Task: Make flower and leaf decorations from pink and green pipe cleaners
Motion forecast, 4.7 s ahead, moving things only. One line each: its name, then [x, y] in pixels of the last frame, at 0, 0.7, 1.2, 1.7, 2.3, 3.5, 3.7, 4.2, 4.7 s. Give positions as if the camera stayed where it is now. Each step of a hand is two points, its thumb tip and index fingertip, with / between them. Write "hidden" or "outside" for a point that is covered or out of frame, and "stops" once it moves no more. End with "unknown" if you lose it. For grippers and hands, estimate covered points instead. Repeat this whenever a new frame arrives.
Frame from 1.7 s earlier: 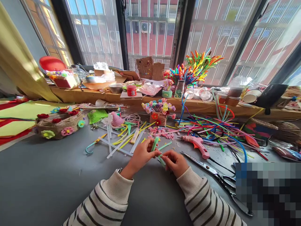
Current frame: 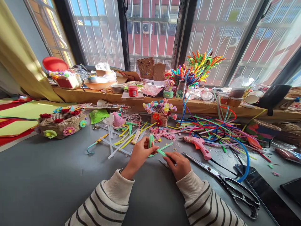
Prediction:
light green pipe cleaner: [152, 144] [151, 143] [154, 144] [162, 153] [165, 153] [160, 145] [158, 145] [156, 145] [159, 150]
left hand: [158, 146]/[153, 146] [156, 144]/[152, 145] [158, 146]/[157, 145] [165, 158]/[164, 158] [166, 160]/[166, 166] [161, 150]/[163, 154] [157, 153]/[158, 148] [157, 152]/[160, 148] [164, 158]/[165, 153]
right hand: [165, 157]/[163, 155] [167, 155]/[164, 155] [171, 153]/[167, 148] [168, 156]/[166, 153] [169, 155]/[165, 149] [170, 154]/[166, 147] [170, 154]/[166, 148] [170, 152]/[169, 148] [178, 147]/[177, 148]

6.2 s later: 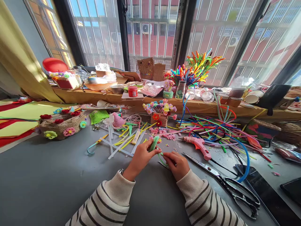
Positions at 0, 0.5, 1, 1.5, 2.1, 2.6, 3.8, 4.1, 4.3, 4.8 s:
light green pipe cleaner: [155, 145] [154, 145] [153, 143] [152, 145] [151, 144] [148, 142] [155, 147] [153, 145] [154, 143] [160, 144]
left hand: [161, 150]/[160, 142] [161, 149]/[160, 143] [160, 148]/[158, 143] [160, 149]/[157, 146] [158, 147]/[156, 145] [158, 146]/[153, 143] [163, 152]/[158, 150] [160, 150]/[156, 148] [159, 145]/[158, 148] [161, 148]/[164, 148]
right hand: [165, 157]/[161, 156] [165, 157]/[162, 155] [163, 161]/[163, 152] [166, 157]/[162, 156] [168, 153]/[166, 154] [178, 147]/[176, 147] [176, 147]/[174, 147] [174, 149]/[174, 150] [176, 148]/[177, 149] [176, 148]/[175, 148]

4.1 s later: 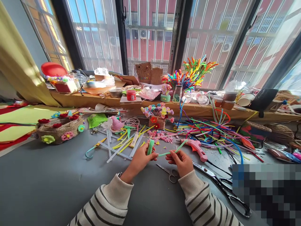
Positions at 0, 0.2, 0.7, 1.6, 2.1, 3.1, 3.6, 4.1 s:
light green pipe cleaner: [151, 148] [152, 146] [158, 147] [164, 149] [161, 153] [158, 153] [161, 155] [161, 153]
left hand: [158, 153]/[154, 151] [157, 148]/[156, 151] [159, 151]/[161, 150] [160, 154]/[157, 143] [164, 158]/[166, 152] [163, 156]/[165, 152] [162, 153]/[166, 157] [161, 155]/[159, 161]
right hand: [172, 151]/[171, 153] [173, 150]/[174, 152] [173, 151]/[173, 151] [174, 150]/[174, 150] [171, 153]/[171, 153] [167, 158]/[166, 154] [165, 160]/[165, 163] [165, 161]/[165, 165]

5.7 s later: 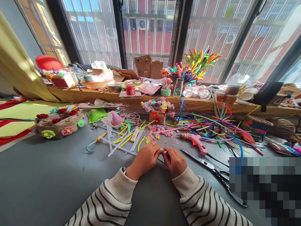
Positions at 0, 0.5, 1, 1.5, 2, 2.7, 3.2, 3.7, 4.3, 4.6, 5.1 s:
light green pipe cleaner: [163, 151] [163, 150] [166, 152] [167, 156] [164, 156] [160, 155] [159, 152] [160, 152] [160, 157] [160, 156] [161, 153]
left hand: [162, 150]/[160, 154] [161, 149]/[163, 150] [163, 150]/[164, 153] [165, 152]/[164, 155] [163, 153]/[160, 159] [161, 150]/[156, 162] [162, 155]/[161, 152] [161, 153]/[159, 156] [161, 153]/[156, 162] [163, 152]/[158, 162] [163, 156]/[163, 150]
right hand: [165, 153]/[163, 150] [163, 153]/[165, 150] [168, 149]/[166, 154] [166, 152]/[168, 157] [164, 158]/[167, 159] [164, 157]/[162, 154] [165, 154]/[164, 153] [165, 155]/[164, 153] [164, 158]/[163, 157] [166, 155]/[163, 154] [165, 154]/[165, 155]

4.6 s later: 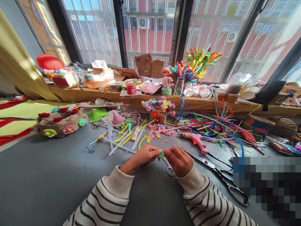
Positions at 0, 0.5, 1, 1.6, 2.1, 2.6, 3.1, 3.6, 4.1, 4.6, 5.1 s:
light green pipe cleaner: [161, 155] [161, 152] [161, 153] [163, 152] [163, 154] [163, 151] stops
left hand: [163, 151]/[159, 161] [164, 155]/[164, 149] [164, 156]/[164, 152] [160, 152]/[159, 155] [162, 151]/[157, 160] [162, 151]/[159, 156] [162, 152]/[159, 153] [161, 150]/[164, 149] [159, 150]/[160, 151] [161, 151]/[161, 152] [161, 151]/[159, 154]

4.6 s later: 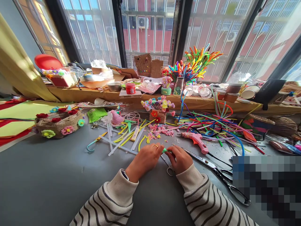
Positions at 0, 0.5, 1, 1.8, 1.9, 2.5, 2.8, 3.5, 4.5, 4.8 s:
left hand: [161, 151]/[161, 152] [161, 151]/[159, 154] [161, 153]/[157, 159] [163, 152]/[163, 152] [163, 151]/[167, 148] [157, 153]/[164, 152] [160, 154]/[164, 151] [160, 152]/[160, 154] [160, 155]/[157, 161] [161, 154]/[158, 160]
right hand: [167, 152]/[167, 151] [166, 152]/[166, 151] [164, 154]/[164, 155] [166, 153]/[168, 157] [167, 153]/[168, 156] [165, 154]/[165, 155] [165, 153]/[166, 154] [164, 154]/[164, 153] [163, 157]/[165, 159] [164, 155]/[165, 158]

